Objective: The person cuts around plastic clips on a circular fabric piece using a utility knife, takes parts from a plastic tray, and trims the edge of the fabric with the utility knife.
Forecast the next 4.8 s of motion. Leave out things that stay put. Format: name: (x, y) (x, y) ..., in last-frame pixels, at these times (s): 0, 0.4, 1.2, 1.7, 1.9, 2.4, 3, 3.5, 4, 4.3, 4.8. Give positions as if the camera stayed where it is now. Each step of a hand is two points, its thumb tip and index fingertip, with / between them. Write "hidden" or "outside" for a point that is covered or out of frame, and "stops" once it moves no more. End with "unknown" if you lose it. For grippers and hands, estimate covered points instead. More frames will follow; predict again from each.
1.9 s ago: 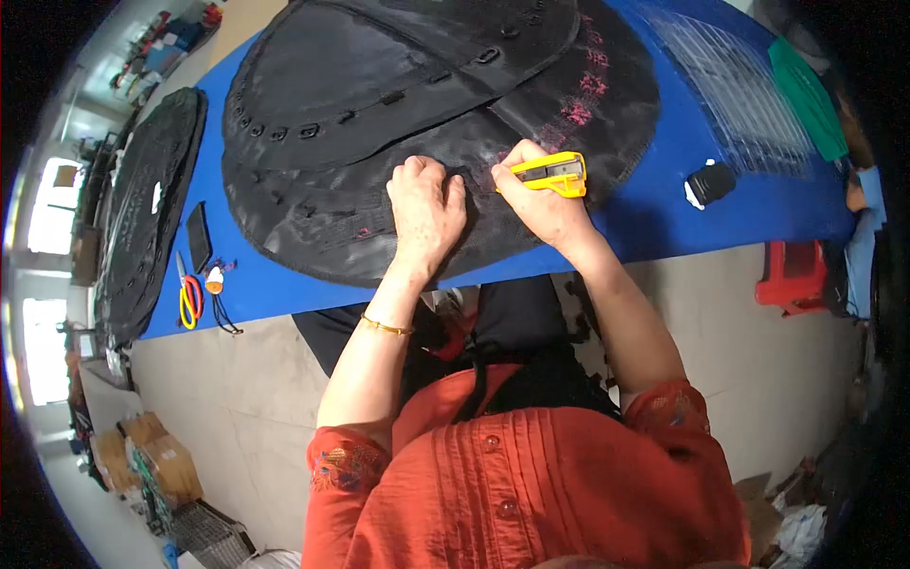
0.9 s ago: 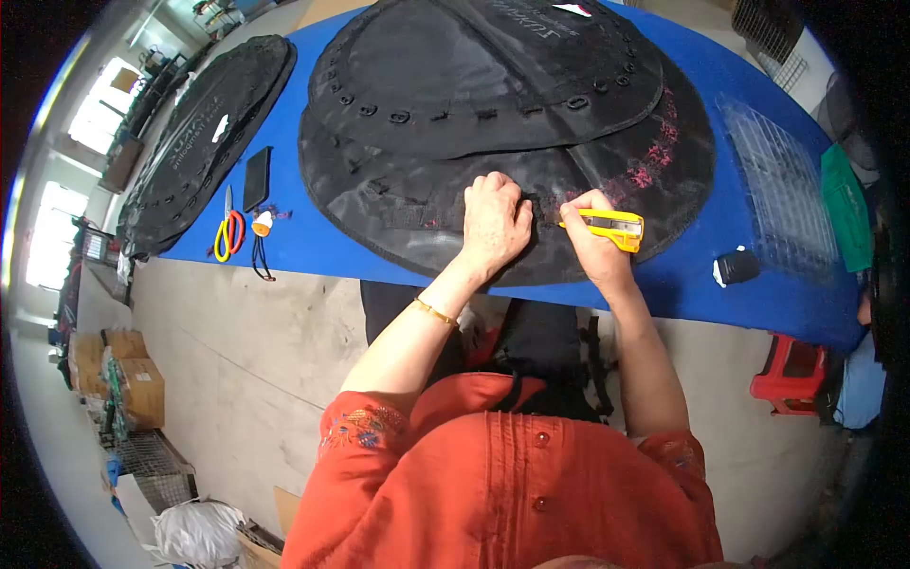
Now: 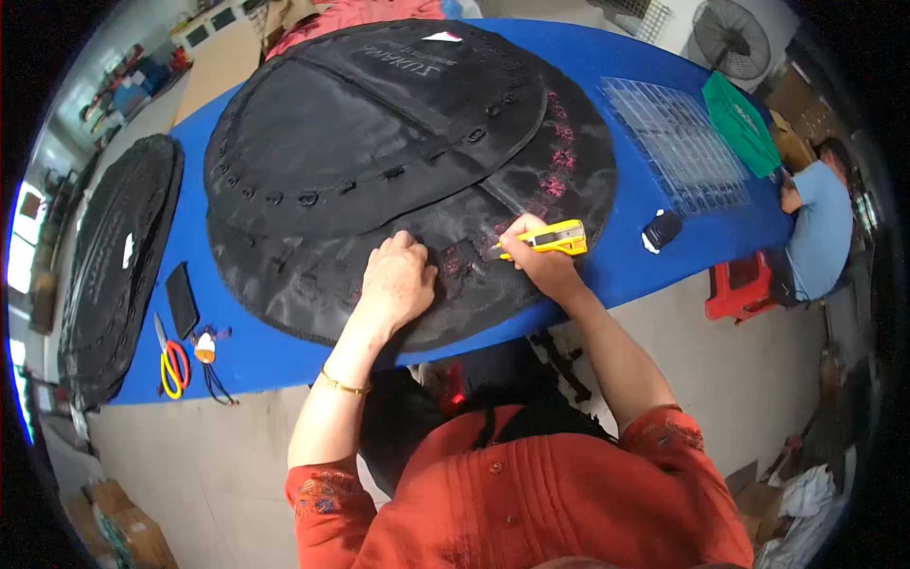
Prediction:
left hand: (428, 270)/(418, 265) (428, 268)/(424, 256) (469, 252)/(444, 250) stops

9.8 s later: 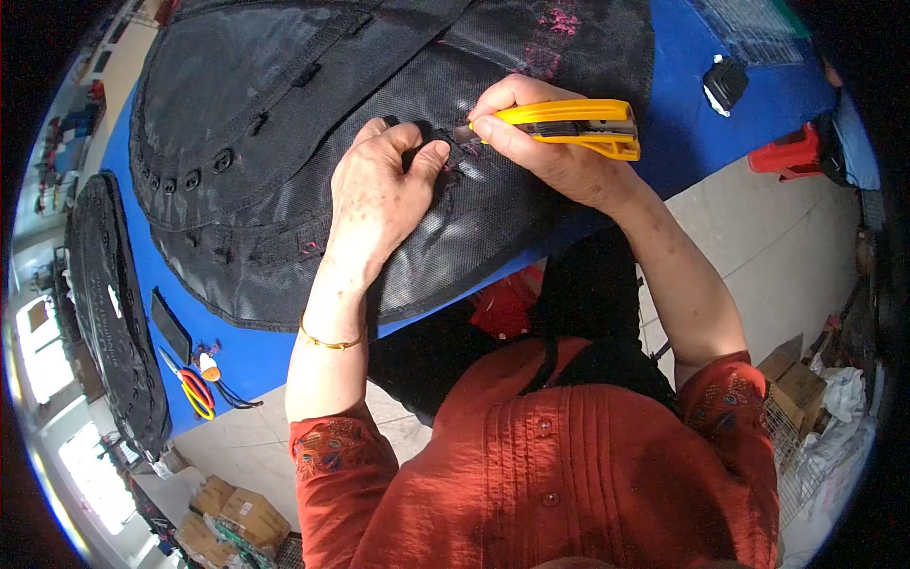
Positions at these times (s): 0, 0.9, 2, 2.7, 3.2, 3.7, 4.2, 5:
yellow utility knife: (562, 127) (570, 131) (564, 124) (579, 102) (584, 87) stops
left hand: (441, 148)/(418, 156) (440, 147)/(417, 155) (442, 145)/(419, 154) (431, 150)/(403, 149) (605, 528)/(596, 516) outside outside outside
right hand: (486, 140)/(476, 127) (493, 141)/(487, 127) (489, 140)/(484, 122) (502, 81)/(510, 81) (511, 69)/(512, 73) (518, 65)/(519, 72) stops

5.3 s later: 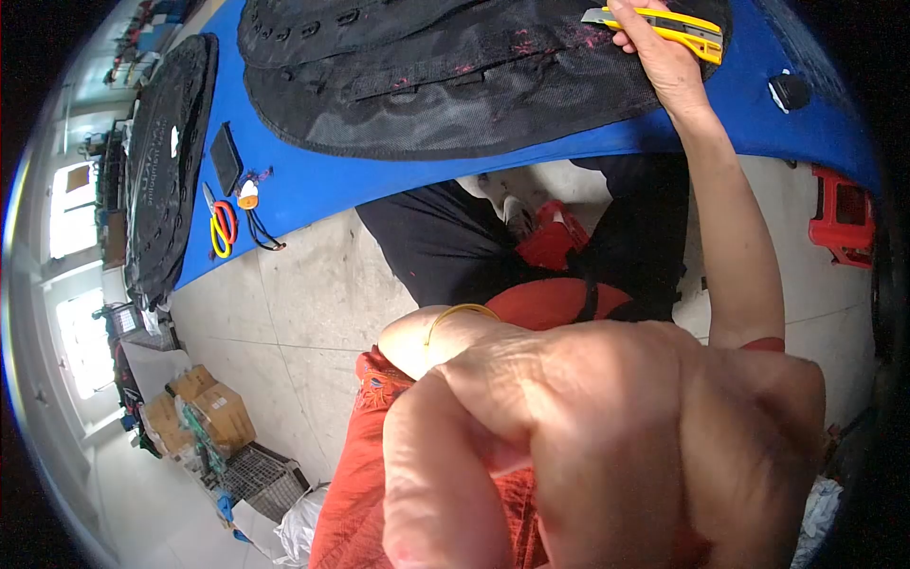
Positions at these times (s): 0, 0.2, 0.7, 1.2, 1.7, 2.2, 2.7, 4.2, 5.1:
yellow utility knife: (663, 28) (661, 28) (661, 28) (660, 28) (660, 31) (660, 33) (658, 36) (648, 62) (637, 54)
left hand: (405, 513)/(650, 432) (363, 514)/(628, 454) (471, 507)/(643, 432) (474, 69)/(471, 39) (453, 77)/(421, 50) (564, 58)/(514, 28) (536, 48)/(510, 38) (538, 47)/(517, 38) (539, 48)/(520, 41)
right hand: (617, 2)/(617, 12) (618, 2)/(615, 11) (615, 3)/(615, 12) (606, 3)/(608, 10) (607, 4)/(608, 12) (607, 7)/(608, 12) (609, 11)/(607, 16) (586, 42)/(595, 43) (574, 37)/(580, 30)

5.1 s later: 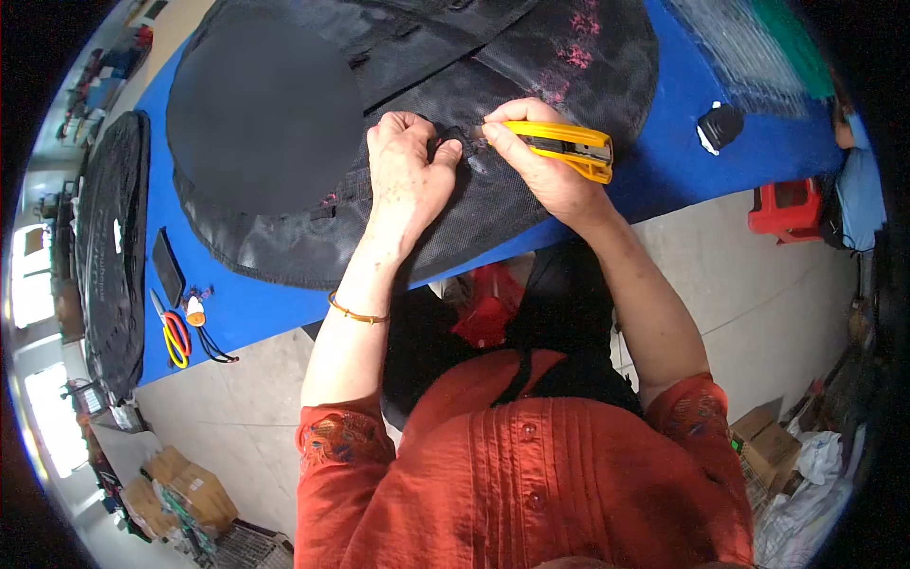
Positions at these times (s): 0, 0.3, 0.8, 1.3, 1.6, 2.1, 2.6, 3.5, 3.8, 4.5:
yellow utility knife: (555, 145) (555, 150) (562, 151) (564, 149) (552, 116) (543, 122) (545, 127) (554, 125) (539, 123) (546, 123)
right hand: (488, 137)/(494, 126) (489, 139)/(498, 128) (496, 140)/(507, 134) (500, 135)/(508, 136) (488, 111)/(492, 109) (481, 114)/(482, 111) (481, 120)/(486, 117) (484, 112)/(490, 113) (474, 112)/(479, 110) (482, 119)/(489, 119)

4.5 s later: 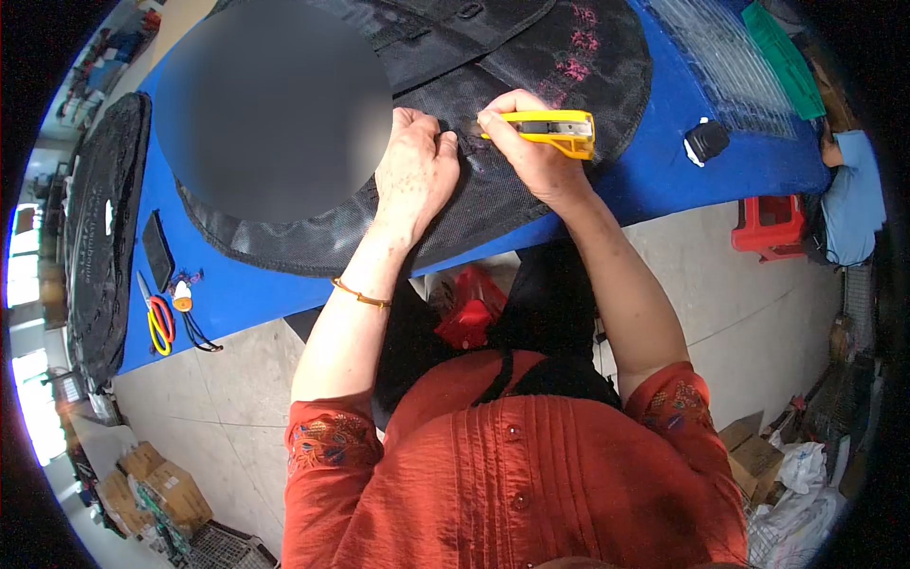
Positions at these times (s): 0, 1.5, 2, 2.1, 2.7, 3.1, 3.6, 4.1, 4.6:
yellow utility knife: (542, 128) (536, 127) (539, 129) (541, 129) (544, 132) (548, 136) (554, 127) (553, 121) (565, 121)
right hand: (482, 121)/(489, 121) (477, 115)/(480, 110) (481, 117)/(485, 114) (481, 117)/(485, 114) (483, 121)/(492, 124) (489, 126)/(498, 132) (494, 134)/(502, 136) (494, 123)/(502, 129) (515, 100)/(521, 108)

